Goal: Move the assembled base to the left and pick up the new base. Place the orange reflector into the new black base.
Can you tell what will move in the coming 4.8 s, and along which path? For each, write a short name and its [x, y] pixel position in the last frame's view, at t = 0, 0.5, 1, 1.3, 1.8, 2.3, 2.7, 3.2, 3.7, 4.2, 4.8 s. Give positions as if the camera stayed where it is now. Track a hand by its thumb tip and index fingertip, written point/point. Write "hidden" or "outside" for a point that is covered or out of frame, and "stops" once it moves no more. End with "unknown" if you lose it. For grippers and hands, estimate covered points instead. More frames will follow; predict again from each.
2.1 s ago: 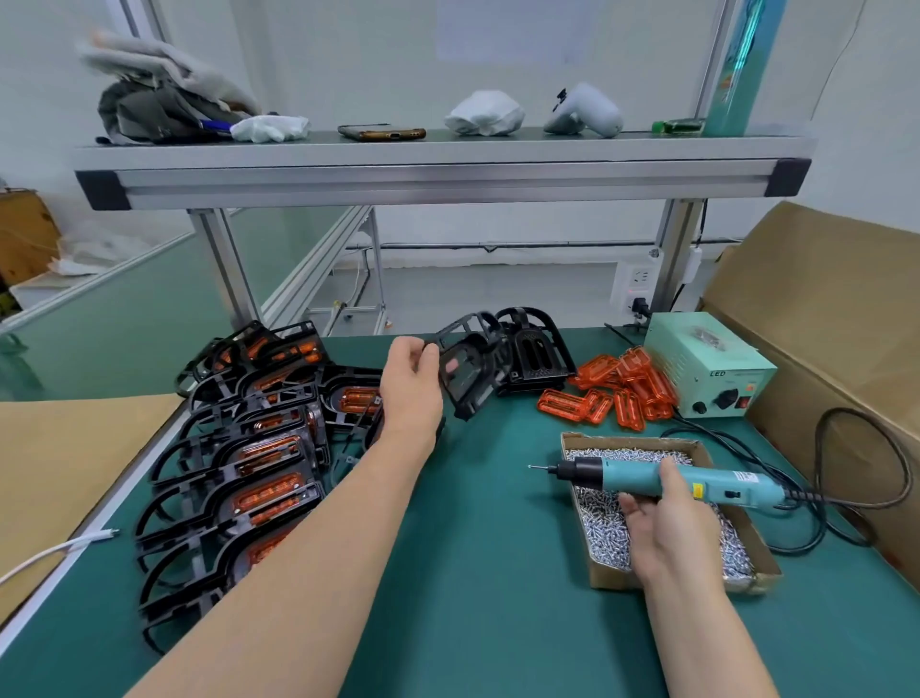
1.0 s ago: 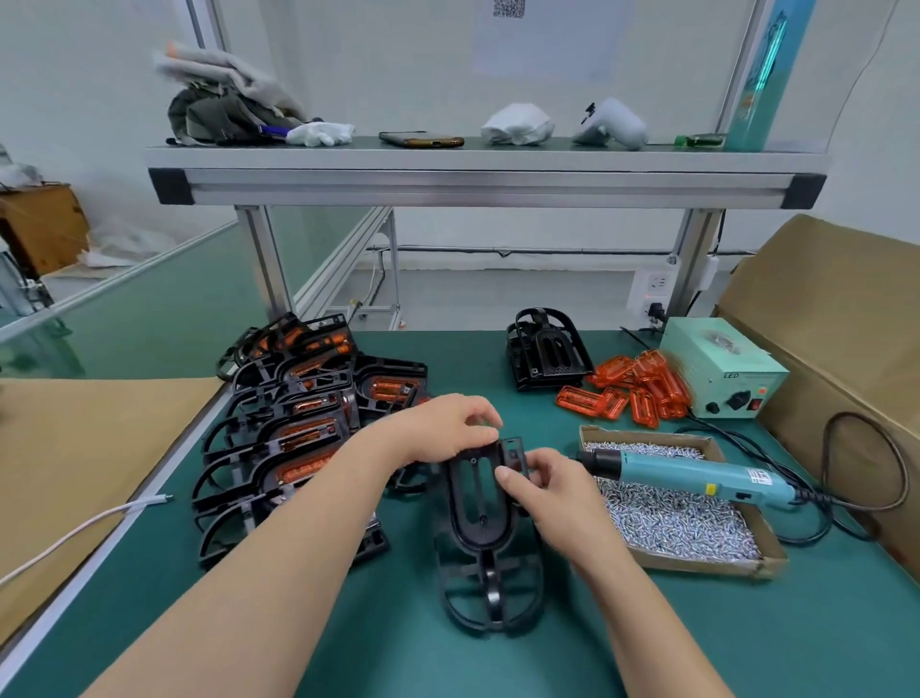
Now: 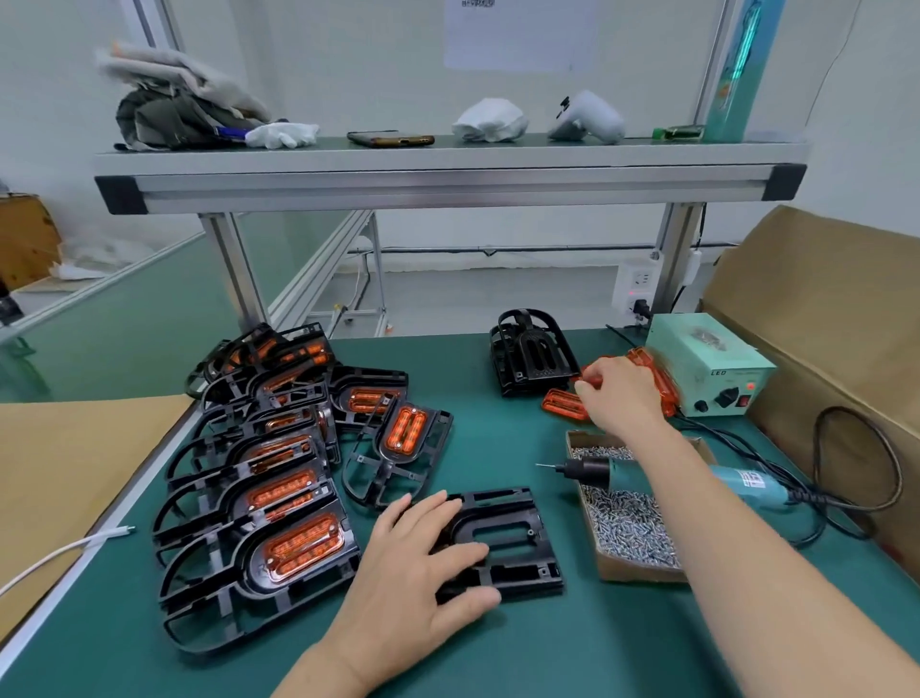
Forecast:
orange reflector: hidden hidden hidden [603, 386] [577, 365] [496, 499] [497, 507] [501, 511] [498, 523] [498, 534] [494, 538]
left hand: [494, 588]/[487, 550] [496, 585]/[489, 556] [493, 584]/[486, 552] [493, 583]/[484, 550] [493, 580]/[485, 548] [491, 580]/[485, 551] [492, 580]/[487, 551] [491, 580]/[487, 551] [480, 581]/[457, 539] [481, 577]/[472, 532] [479, 578]/[482, 536]
right hand: [580, 379]/[585, 376] [571, 354]/[595, 355] [575, 390]/[588, 381] [589, 388]/[600, 401] [565, 369]/[568, 376] [479, 524]/[475, 467] [477, 532]/[487, 492] [481, 534]/[489, 491] [495, 541]/[486, 492] [503, 538]/[478, 512] [507, 542]/[488, 533]

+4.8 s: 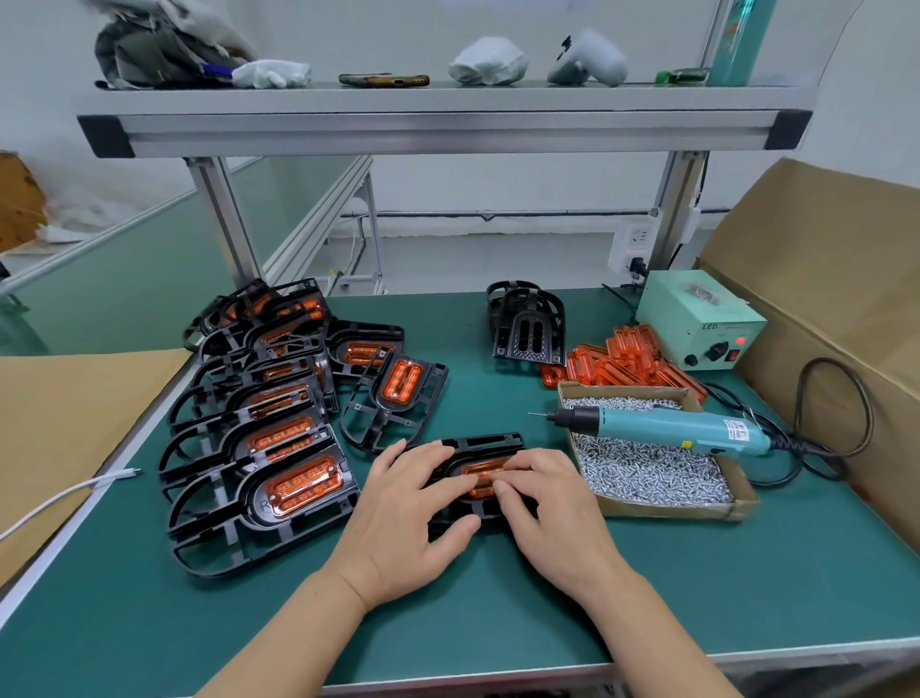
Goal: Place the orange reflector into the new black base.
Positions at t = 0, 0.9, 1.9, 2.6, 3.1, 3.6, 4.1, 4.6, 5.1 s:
orange reflector: [487, 478] [504, 477] [508, 478] [514, 476] [497, 480] [501, 475] [521, 452] [509, 475] [504, 479]
left hand: [472, 513]/[475, 477] [500, 517]/[494, 492] [503, 514]/[523, 472] [498, 477]/[529, 470] [481, 477]/[480, 470] [498, 462]/[495, 463] [505, 429]/[491, 432] [494, 461]/[484, 464] [486, 466]/[478, 466]
right hand: [499, 482]/[482, 474] [541, 494]/[520, 470] [559, 478]/[539, 431] [549, 485]/[531, 446] [535, 475]/[520, 464] [538, 475]/[528, 475] [553, 481]/[537, 444] [552, 484]/[529, 465] [548, 486]/[525, 470]

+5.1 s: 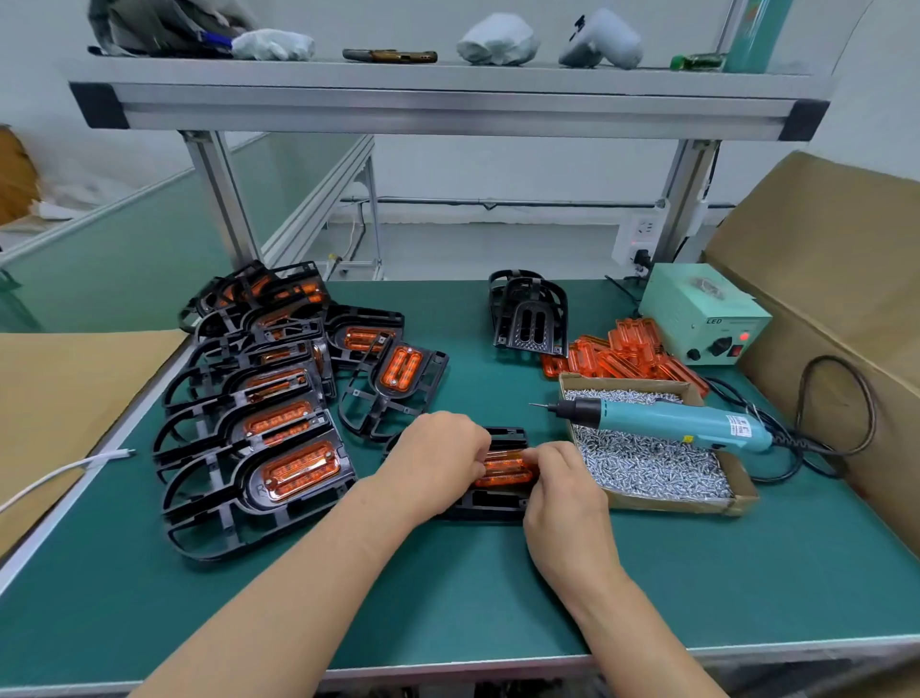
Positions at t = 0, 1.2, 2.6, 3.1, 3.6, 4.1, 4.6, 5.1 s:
orange reflector: [503, 469] [507, 440] [508, 420] [514, 422] [510, 427] [457, 377] [503, 439] [513, 433]
left hand: [485, 455]/[477, 455] [516, 422]/[526, 399] [493, 415]/[481, 398] [503, 407]/[503, 413] [502, 410]/[502, 419] [458, 357]/[474, 354] [508, 413]/[516, 416] [389, 411]/[412, 404]
right hand: [547, 477]/[524, 461] [549, 468]/[543, 433] [503, 459]/[532, 435] [501, 456]/[529, 446] [499, 460]/[522, 455] [560, 444]/[571, 422] [511, 457]/[517, 416] [525, 449]/[528, 427]

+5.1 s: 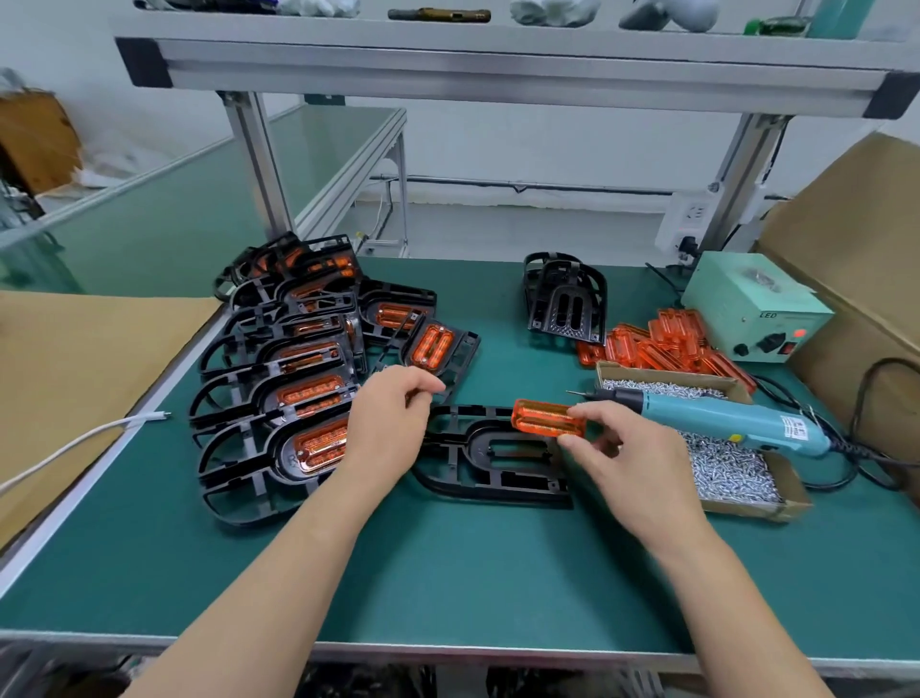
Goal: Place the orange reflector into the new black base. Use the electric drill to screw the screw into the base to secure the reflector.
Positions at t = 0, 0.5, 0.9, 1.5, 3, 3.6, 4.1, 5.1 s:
teal electric screwdriver: [712, 417] [712, 417] [712, 417] [712, 417] [739, 393] [776, 340] [772, 344] [725, 335]
orange reflector: [548, 420] [515, 449] [526, 449] [519, 447] hidden [533, 453] stops
small silver screw: hidden hidden hidden hidden hidden hidden [603, 401] [559, 408]
left hand: [421, 390]/[445, 384] [484, 433]/[493, 427] [503, 431]/[509, 430] [475, 427]/[489, 431] [601, 423]/[606, 422] [658, 439]/[666, 441] [597, 410]/[606, 403] [552, 415]/[558, 410]
right hand: [561, 437]/[565, 414] [527, 454]/[533, 436] [537, 458]/[542, 444] [548, 437]/[534, 435] [714, 358]/[709, 376] [764, 293]/[782, 318] [745, 296]/[740, 316] [699, 286]/[705, 303]

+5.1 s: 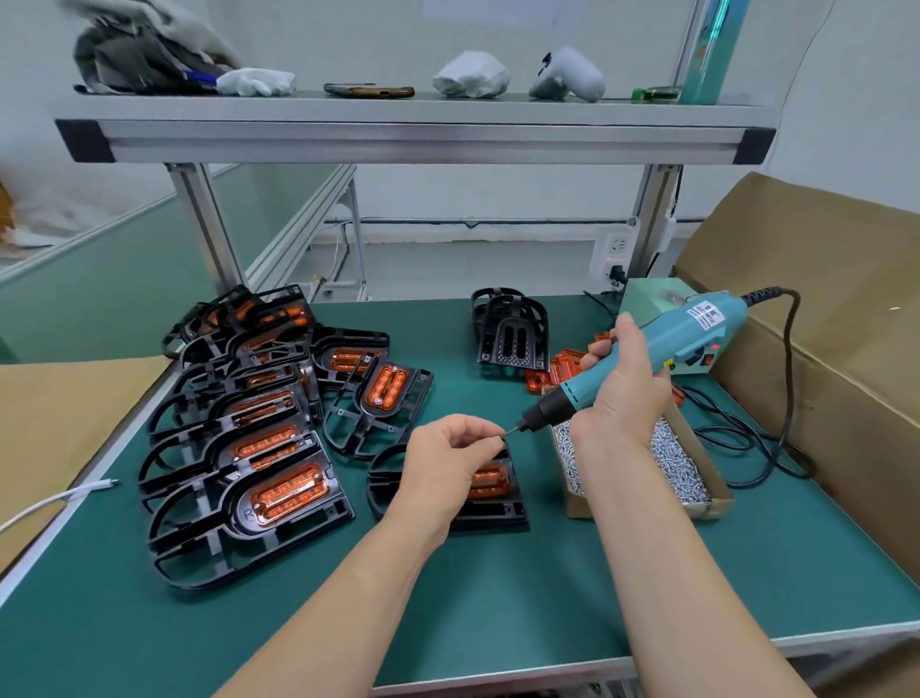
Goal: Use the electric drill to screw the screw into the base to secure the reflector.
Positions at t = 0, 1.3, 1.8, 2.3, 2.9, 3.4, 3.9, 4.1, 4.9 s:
teal electric screwdriver: [637, 357] [626, 362] [593, 348] [567, 346] [550, 350] [539, 352] [576, 313] [651, 310] [729, 337]
small silver screw: [505, 435] [497, 444] [512, 465] hidden hidden hidden hidden hidden hidden
left hand: [499, 443]/[504, 437] [488, 456]/[484, 403] [508, 499]/[490, 492] [508, 499]/[485, 496] [510, 500]/[487, 497] [513, 499]/[488, 496] [516, 497]/[491, 492] [521, 476]/[511, 475] [591, 438]/[602, 445]
right hand: [612, 315]/[621, 329] [596, 331]/[603, 340] [556, 325]/[568, 339] [528, 329]/[538, 347] [513, 334]/[525, 351] [497, 341]/[513, 357] [519, 300]/[531, 318] [606, 284]/[616, 300] [697, 303]/[708, 316]

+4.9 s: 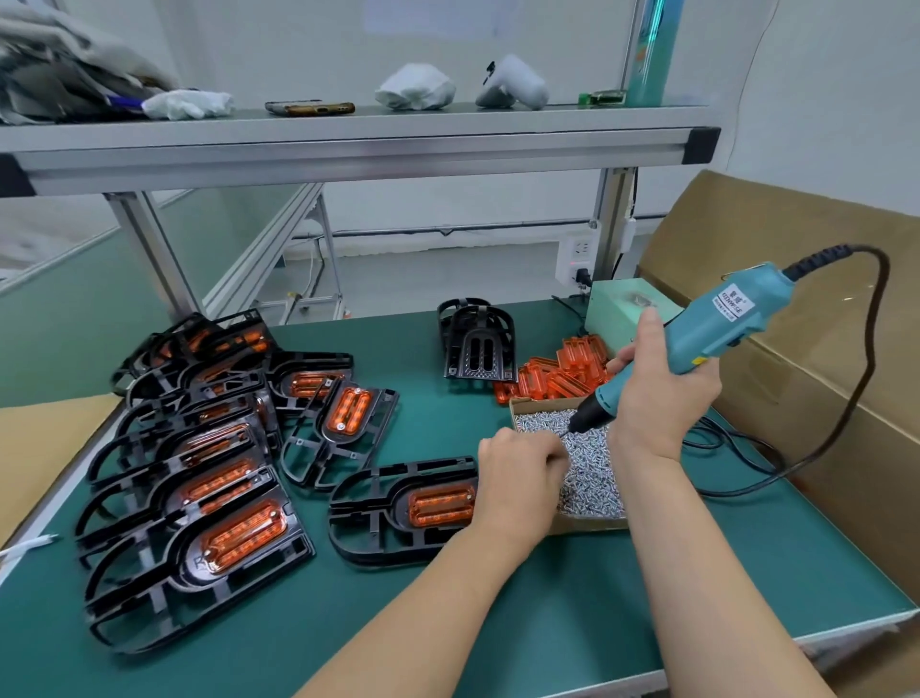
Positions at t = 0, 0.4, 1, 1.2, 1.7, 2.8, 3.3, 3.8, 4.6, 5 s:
teal electric screwdriver: [681, 343] [656, 348] [579, 354] [560, 359] [551, 358] [546, 363] [545, 375] [492, 366] [430, 365] [411, 366]
small silver screw: hidden hidden [435, 471] [426, 473] [413, 473] [410, 478] [415, 474] [389, 495] hidden hidden
left hand: [558, 451]/[569, 458] [483, 461]/[477, 456] [435, 483]/[429, 472] [426, 482]/[420, 472] [418, 487]/[411, 478] [413, 491]/[403, 481] [411, 488]/[414, 464] [409, 500]/[388, 436] [427, 556]/[407, 526] [425, 556]/[406, 528]
right hand: [649, 308]/[662, 321] [628, 306]/[632, 327] [542, 314]/[552, 336] [524, 316]/[536, 339] [516, 314]/[528, 335] [512, 322]/[525, 340] [515, 333]/[525, 348] [453, 331]/[465, 350] [385, 351]/[406, 369] [367, 354]/[387, 369]

